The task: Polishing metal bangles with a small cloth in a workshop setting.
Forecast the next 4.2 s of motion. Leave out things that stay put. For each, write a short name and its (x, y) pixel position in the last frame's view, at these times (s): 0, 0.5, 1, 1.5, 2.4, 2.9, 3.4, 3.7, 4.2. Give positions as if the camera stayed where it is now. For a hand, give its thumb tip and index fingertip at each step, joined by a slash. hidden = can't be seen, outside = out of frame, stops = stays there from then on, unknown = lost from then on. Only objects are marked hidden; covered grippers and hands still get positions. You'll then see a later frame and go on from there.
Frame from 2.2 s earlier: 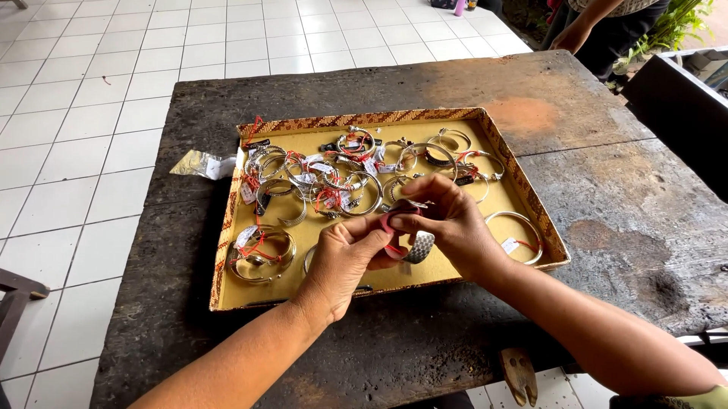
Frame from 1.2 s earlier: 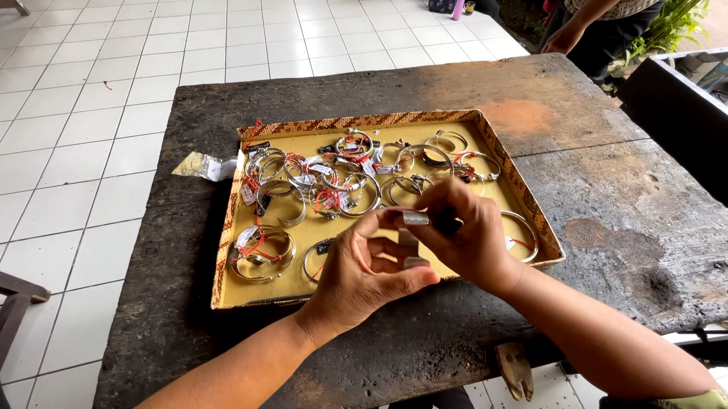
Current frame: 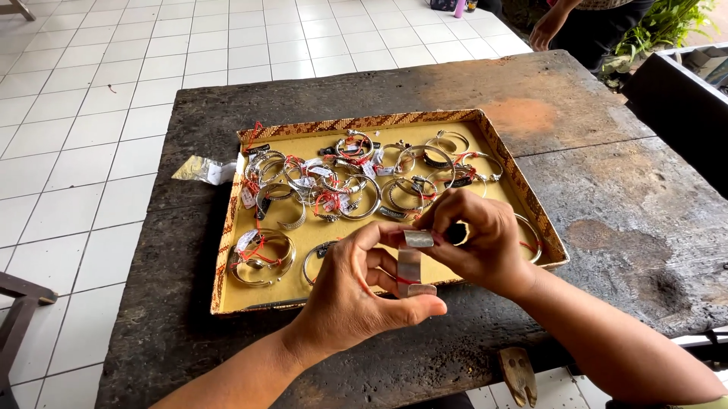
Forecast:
wide textured silver cuff bangle: (413, 264) (405, 259) (413, 289) (409, 263) (409, 273) (400, 259) (410, 272) (405, 263) (404, 286)
small dark red polishing cloth: (427, 235) (398, 245) (418, 253) (385, 253) (408, 239) (379, 255) (407, 238) (384, 258) (402, 245)
left hand: (441, 310)/(421, 239) (431, 299)/(404, 223) (424, 285)/(439, 271) (433, 306)/(405, 221) (427, 278)/(429, 249) (424, 297)/(391, 231) (429, 277)/(422, 248) (426, 298)/(398, 231) (417, 267)/(438, 252)
right hand: (411, 242)/(442, 237) (389, 244)/(414, 236) (433, 266)/(445, 263) (385, 256)/(396, 246) (397, 242)/(434, 239) (379, 253)/(401, 247) (394, 242)/(425, 237) (377, 256)/(391, 251) (401, 256)/(423, 244)

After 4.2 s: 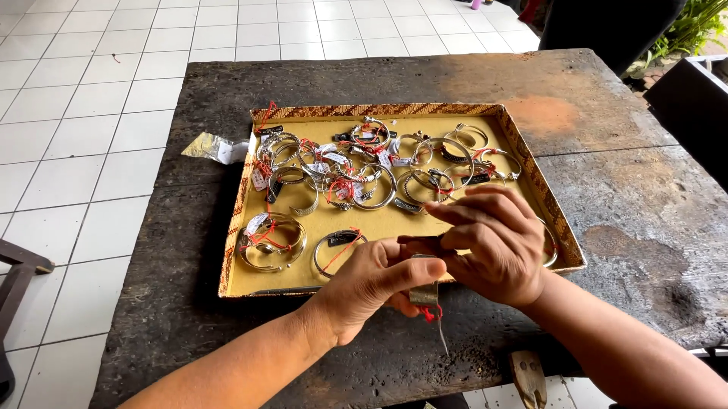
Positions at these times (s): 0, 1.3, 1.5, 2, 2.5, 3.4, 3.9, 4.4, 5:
wide textured silver cuff bangle: (423, 285) (426, 264) (418, 262) (424, 266) (398, 226) (408, 236) (410, 225) (397, 227) (415, 229)
small dark red polishing cloth: (424, 242) (406, 245) (403, 246) (430, 237) (465, 197) (439, 220) (438, 204) (405, 215) (419, 204)
left hand: (439, 266)/(457, 251) (434, 294)/(426, 224) (447, 303)/(415, 233) (462, 313)/(428, 240) (417, 261)/(403, 188) (435, 277)/(413, 195) (419, 251)/(409, 239) (413, 235)/(406, 239) (416, 249)/(409, 257)
right hand: (424, 254)/(446, 243) (403, 255)/(417, 239) (413, 240)/(430, 236) (418, 238)/(446, 237) (466, 191)/(473, 188) (434, 220)/(446, 204) (435, 194)/(440, 193) (386, 217)/(387, 186) (410, 204)/(395, 193)

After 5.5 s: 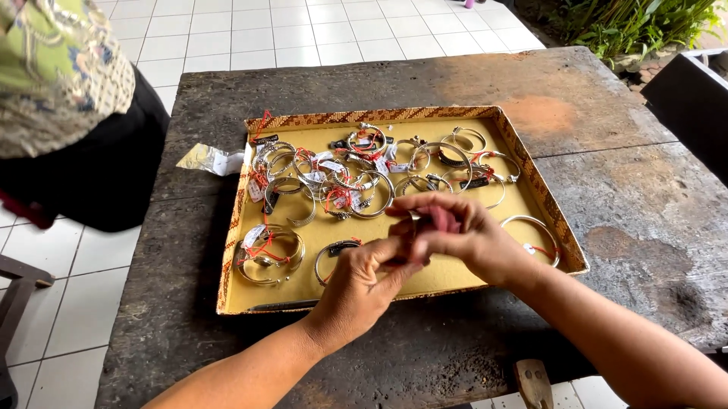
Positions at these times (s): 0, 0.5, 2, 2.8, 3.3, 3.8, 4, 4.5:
wide textured silver cuff bangle: (417, 235) (423, 242) (454, 220) (454, 221) (458, 224) (456, 223) (447, 213) (450, 208)
small dark red polishing cloth: (435, 225) (440, 223) (474, 201) (477, 192) (482, 196) (482, 194) (464, 212) (471, 205)
left hand: (427, 262)/(431, 254) (438, 261)/(442, 252) (457, 233)/(465, 234) (452, 244)/(459, 236) (450, 248)/(458, 240) (451, 249)/(454, 241) (445, 240)/(453, 237) (446, 241)/(452, 232)
right hand: (412, 253)/(394, 208) (418, 262)/(393, 209) (464, 214)/(433, 182) (464, 206)/(437, 183) (465, 217)/(445, 191) (461, 212)/(445, 189) (438, 246)/(427, 188) (446, 237)/(428, 190)

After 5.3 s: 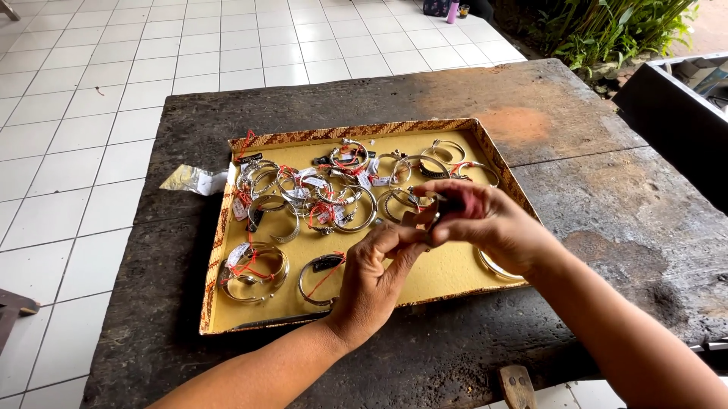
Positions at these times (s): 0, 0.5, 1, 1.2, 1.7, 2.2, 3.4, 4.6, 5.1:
wide textured silver cuff bangle: (431, 218) (432, 227) (430, 229) (426, 221) (424, 215) (422, 214) (422, 217) (411, 214) (411, 214)
small dark red polishing cloth: (461, 206) (456, 188) (454, 191) (446, 210) (445, 213) (450, 210) (458, 209) (431, 215) (439, 225)
left hand: (425, 246)/(433, 239) (422, 243)/(427, 249) (421, 243)/(425, 248) (421, 238)/(423, 241) (422, 236)/(429, 239) (415, 235)/(428, 239) (436, 239)/(433, 237) (422, 227)/(418, 234) (416, 225)/(411, 232)
right hand: (437, 236)/(415, 191) (440, 201)/(418, 197) (433, 211)/(416, 194) (416, 233)/(407, 194) (409, 252)/(402, 193) (409, 253)/(401, 190) (423, 251)/(411, 192) (432, 221)/(408, 173) (429, 228)/(424, 216)

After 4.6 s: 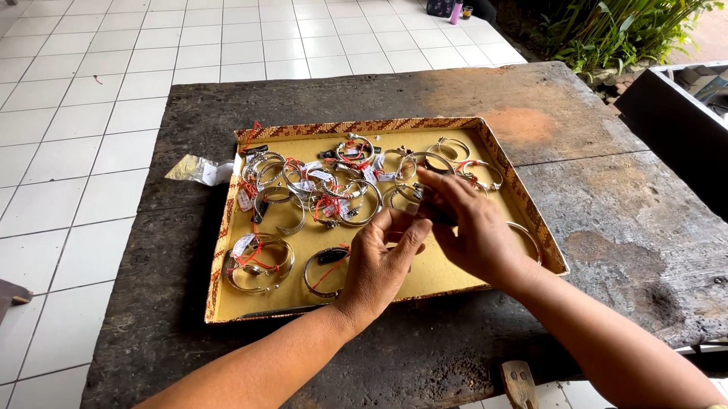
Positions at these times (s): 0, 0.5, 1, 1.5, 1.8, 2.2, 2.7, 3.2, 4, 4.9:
wide textured silver cuff bangle: (419, 209) (418, 209) (420, 208) (423, 220) (432, 225) (439, 223) (424, 230) (451, 254) (395, 256) hidden
small dark red polishing cloth: (438, 210) (446, 220) (467, 179) (444, 225) (455, 245) (464, 174) (439, 231) (477, 253) (418, 258) hidden
left hand: (430, 222)/(425, 229) (423, 220)/(418, 227) (422, 222)/(416, 230) (423, 224)/(419, 228) (437, 232)/(436, 236) (427, 231)/(432, 239) (427, 228)/(428, 242) (452, 255)/(449, 270) (390, 258)/(392, 274) (404, 266)/(406, 275)
right hand: (438, 216)/(417, 168) (437, 222)/(432, 211) (494, 153)/(496, 166) (426, 218)/(423, 205) (441, 223)/(440, 231) (457, 179)/(456, 192) (435, 249)/(430, 223) (465, 249)/(462, 259) (402, 250)/(405, 263) (379, 250)/(392, 258)

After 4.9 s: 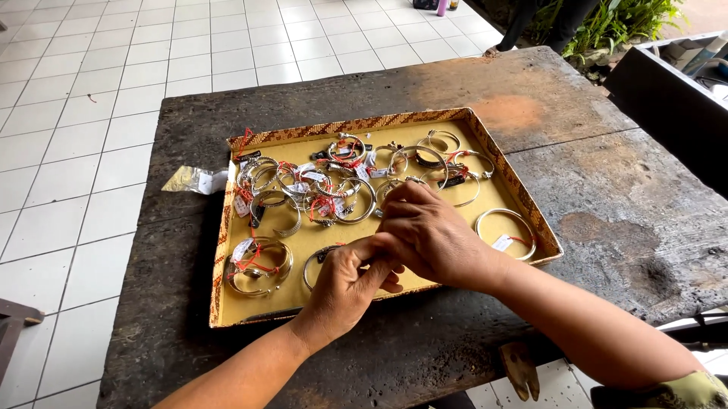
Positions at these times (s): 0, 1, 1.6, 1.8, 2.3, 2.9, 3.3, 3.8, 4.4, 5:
wide textured silver cuff bangle: hidden hidden (402, 249) (402, 249) (403, 252) (404, 256) (413, 254) (419, 253) (421, 251) (409, 253)
small dark red polishing cloth: hidden hidden (419, 237) (419, 238) (414, 240) (422, 240) (420, 232) (437, 229) (442, 226) (426, 242)
left hand: (398, 256)/(401, 266) (396, 254)/(403, 260) (401, 258)/(403, 268) (401, 259)/(406, 265) (406, 260)/(405, 270) (407, 262)/(407, 272) (406, 267)/(405, 276) (407, 273)/(405, 282) (402, 269)/(406, 277) (396, 259)/(405, 270)
right hand: (372, 242)/(387, 250) (375, 238)/(379, 237) (416, 242)/(407, 249) (413, 248)/(420, 248) (399, 276)/(420, 256) (409, 275)/(427, 249) (422, 249)/(426, 237) (441, 244)/(437, 239) (445, 239)/(444, 237) (432, 250)/(436, 243)

